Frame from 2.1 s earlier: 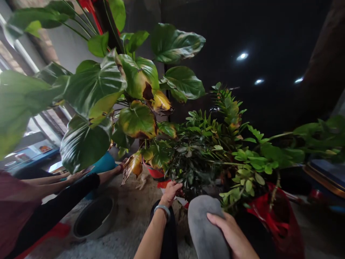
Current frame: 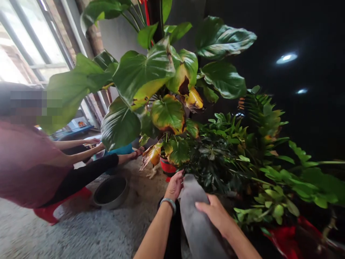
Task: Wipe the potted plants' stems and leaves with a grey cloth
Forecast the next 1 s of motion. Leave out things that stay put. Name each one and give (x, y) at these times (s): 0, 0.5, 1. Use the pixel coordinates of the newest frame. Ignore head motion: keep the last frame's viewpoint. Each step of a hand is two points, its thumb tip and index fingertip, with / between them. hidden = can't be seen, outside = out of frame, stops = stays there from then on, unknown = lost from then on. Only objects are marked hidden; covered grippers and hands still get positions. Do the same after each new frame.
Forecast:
grey cloth: (197, 219) (198, 214) (193, 201)
left hand: (183, 173)/(184, 171) (187, 181)/(188, 176) (191, 181)/(190, 182)
right hand: (196, 197)/(192, 195) (196, 191)/(193, 190) (195, 182)/(193, 182)

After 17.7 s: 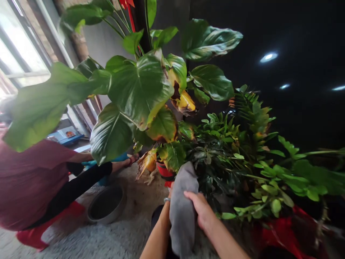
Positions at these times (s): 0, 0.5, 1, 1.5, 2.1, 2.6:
grey cloth: (183, 209) (187, 210) (197, 201) (246, 179) (236, 189) (247, 182)
right hand: (184, 191)/(185, 192) (187, 193)/(187, 193) (197, 191)/(196, 190) (248, 177)/(246, 175) (238, 182)/(236, 182) (248, 180)/(248, 181)

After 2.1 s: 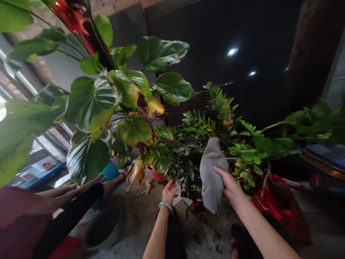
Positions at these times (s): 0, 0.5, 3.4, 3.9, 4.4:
grey cloth: (213, 175) (219, 166) (172, 211) (174, 213) (179, 209)
right hand: (213, 169)/(213, 169) (218, 165)/(221, 165) (169, 195)/(165, 193) (171, 196)/(168, 195) (176, 191)/(175, 191)

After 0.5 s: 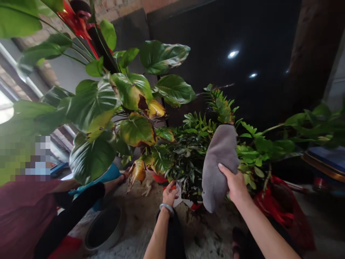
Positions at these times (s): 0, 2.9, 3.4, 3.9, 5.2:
grey cloth: (219, 167) (172, 211) (175, 213) (179, 210) (213, 172)
right hand: (219, 165)/(222, 166) (170, 196)/(166, 193) (172, 196)/(169, 195) (177, 192)/(175, 191) (213, 165)/(211, 167)

